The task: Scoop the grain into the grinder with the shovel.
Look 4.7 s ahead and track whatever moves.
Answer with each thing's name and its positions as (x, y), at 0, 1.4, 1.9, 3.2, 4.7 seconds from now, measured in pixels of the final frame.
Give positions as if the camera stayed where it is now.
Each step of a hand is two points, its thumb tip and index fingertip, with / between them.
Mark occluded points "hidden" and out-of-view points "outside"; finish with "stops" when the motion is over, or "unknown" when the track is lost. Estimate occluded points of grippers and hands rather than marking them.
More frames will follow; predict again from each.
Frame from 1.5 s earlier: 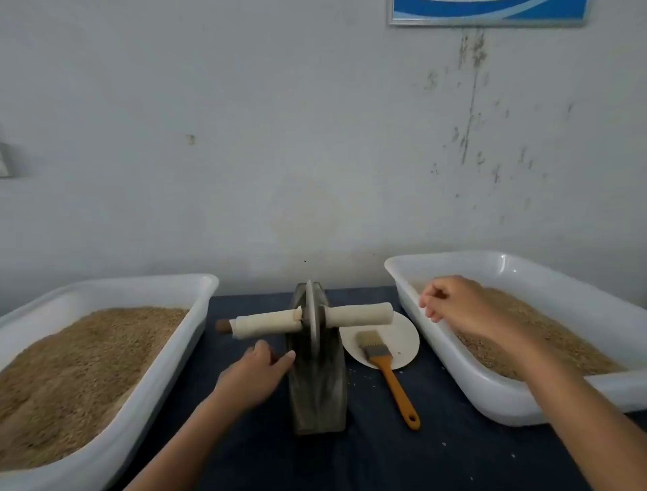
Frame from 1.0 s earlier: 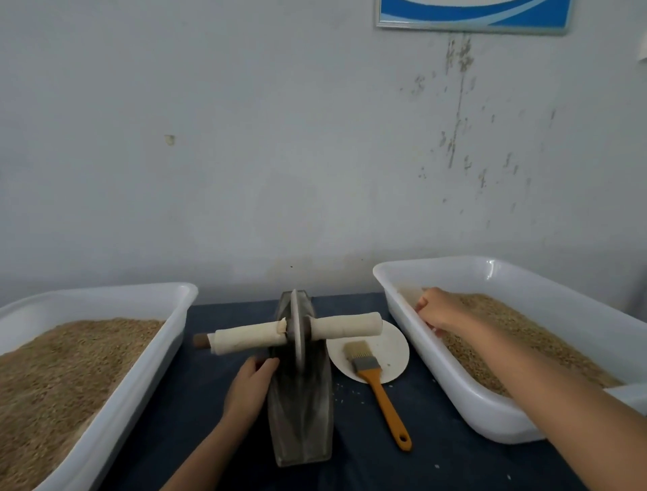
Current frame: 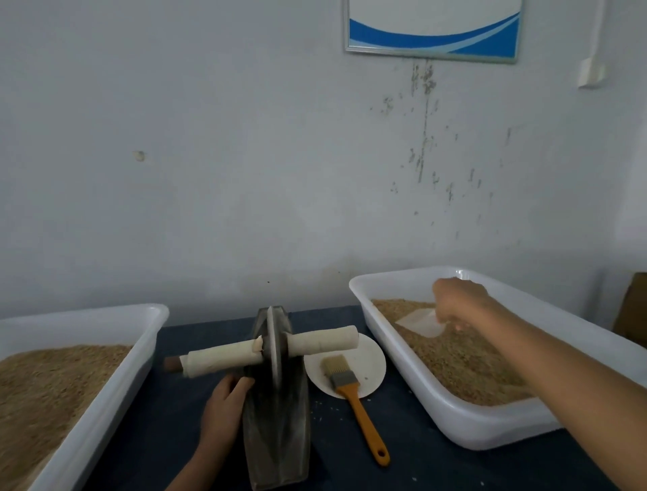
translucent plastic scoop: (427, 323) (406, 319) (368, 298) (318, 368) (294, 330)
metal grinding wheel with white-wrapped handles: (274, 345) (274, 345) (274, 345) (274, 345) (269, 321)
left hand: (250, 378)/(257, 380) (250, 379)/(257, 387) (250, 377)/(258, 386) (242, 376)/(255, 389) (229, 357)/(229, 339)
right hand: (444, 316)/(445, 311) (421, 316)/(429, 326) (391, 302)/(398, 308) (350, 337)/(334, 327) (337, 315)/(319, 310)

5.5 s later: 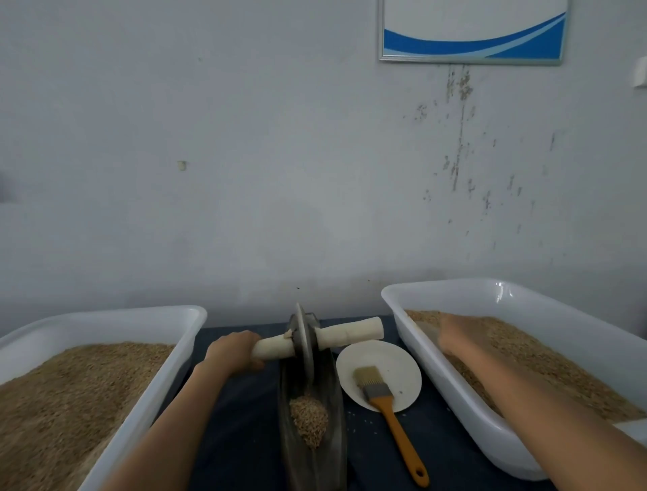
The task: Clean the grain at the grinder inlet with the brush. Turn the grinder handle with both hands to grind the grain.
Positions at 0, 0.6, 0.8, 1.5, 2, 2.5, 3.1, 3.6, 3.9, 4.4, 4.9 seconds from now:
orange-handled brush: (391, 421) (391, 421) (391, 421) (392, 425) (377, 394) (317, 366) (364, 332) (363, 359) (378, 405) stops
metal grinding wheel with white-wrapped handles: (304, 341) (306, 344) (307, 343) (297, 325) (291, 322) (274, 316) (273, 319) (283, 323) (298, 330) (304, 345) (312, 364)
left hand: (262, 363)/(264, 345) (263, 362)/(260, 345) (261, 361)/(261, 345) (256, 349)/(249, 350) (257, 349)/(249, 348) (247, 349)/(236, 347) (245, 353)/(235, 348) (250, 351)/(241, 351) (256, 352)/(248, 356) (258, 358)/(250, 355) (265, 377)/(261, 363)
right hand: (449, 335)/(448, 341) (335, 346)/(322, 324) (336, 335)/(321, 314) (370, 382)/(350, 367) (380, 385)/(364, 386) (305, 346)/(307, 365) (363, 316)/(356, 329) (362, 358)/(357, 356) (384, 395)/(361, 379) (329, 343)/(306, 319) (339, 367)/(323, 346)

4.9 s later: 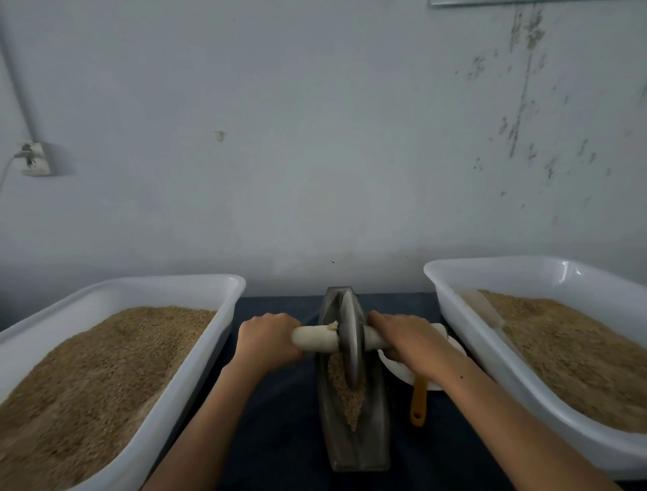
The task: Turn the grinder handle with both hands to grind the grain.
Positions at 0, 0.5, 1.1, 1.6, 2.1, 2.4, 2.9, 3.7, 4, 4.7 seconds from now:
left hand: (304, 347)/(299, 333) (313, 339)/(308, 326) (307, 355)/(306, 340) (306, 328)/(303, 318) (305, 338)/(303, 324) (307, 329)/(305, 318) (307, 325)/(306, 314) (305, 321)/(305, 317) (303, 357)/(303, 341) (309, 341)/(308, 324)
right hand: (379, 342)/(362, 320) (379, 335)/(373, 318) (386, 349)/(376, 340) (379, 325)/(370, 319) (387, 340)/(375, 330) (382, 329)/(372, 318) (381, 326)/(372, 317) (382, 325)/(374, 317) (390, 363)/(379, 346) (391, 351)/(380, 338)

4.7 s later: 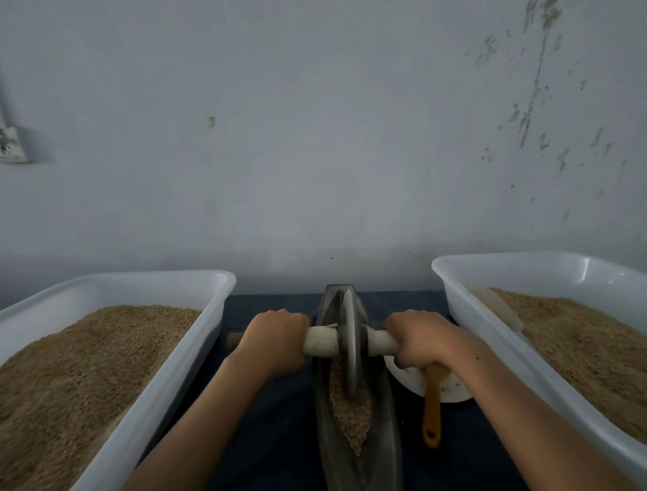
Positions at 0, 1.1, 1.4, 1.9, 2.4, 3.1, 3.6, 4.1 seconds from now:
metal grinding wheel with white-wrapped handles: (351, 341) (345, 329) (349, 343) (348, 330) (345, 334) (349, 337) (351, 340) (350, 332)
left hand: (306, 345)/(305, 326) (306, 331)/(300, 319) (302, 353)/(303, 331) (307, 329)/(303, 316) (304, 339)/(301, 324) (304, 341)/(303, 326) (303, 355)/(304, 337) (307, 329)/(303, 319)
right hand: (398, 357)/(384, 342) (380, 322)/(371, 313) (395, 350)/(379, 337) (384, 326)/(373, 318) (385, 325)/(369, 320) (394, 345)/(379, 333) (396, 359)/(379, 339) (389, 337)/(379, 329)

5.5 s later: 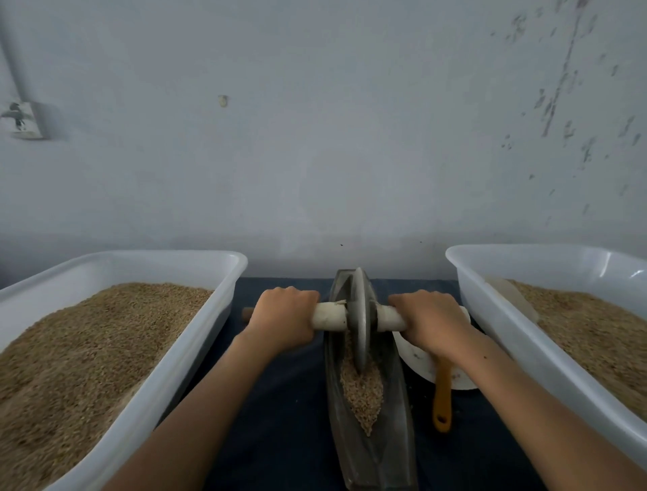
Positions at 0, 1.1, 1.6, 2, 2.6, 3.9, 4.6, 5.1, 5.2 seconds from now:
left hand: (317, 319)/(314, 304) (309, 331)/(307, 316) (306, 340)/(305, 321) (311, 309)/(309, 298) (308, 331)/(306, 315) (311, 334)/(310, 315) (312, 324)/(313, 308) (311, 312)/(312, 300) (313, 314)/(312, 300)
right hand: (396, 319)/(390, 313) (405, 328)/(392, 318) (407, 337)/(394, 325) (399, 313)/(391, 304) (406, 332)/(394, 320) (406, 332)/(389, 324) (402, 326)/(390, 315) (396, 313)/(388, 309) (397, 314)/(389, 310)

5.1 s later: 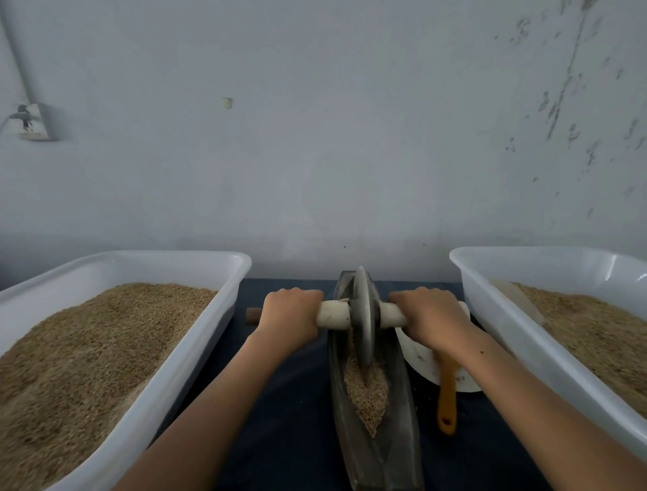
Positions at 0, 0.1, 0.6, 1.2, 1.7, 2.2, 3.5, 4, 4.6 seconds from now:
metal grinding wheel with white-wrapped handles: (364, 315) (363, 315) (366, 323) (367, 334) (364, 321) (363, 315) (363, 325) (365, 329) (362, 318)
left hand: (315, 313)/(316, 301) (317, 315)/(316, 301) (316, 327)/(316, 311) (310, 352)/(309, 329) (312, 325)/(312, 309) (315, 310)/(313, 295) (313, 335)/(314, 317) (311, 344)/(314, 323) (314, 321)/(315, 305)
right hand: (401, 314)/(392, 311) (401, 316)/(393, 312) (407, 335)/(396, 325) (417, 354)/(405, 335) (408, 331)/(398, 318) (404, 318)/(396, 308) (410, 334)/(398, 322) (413, 344)/(402, 328) (406, 326)/(396, 315)

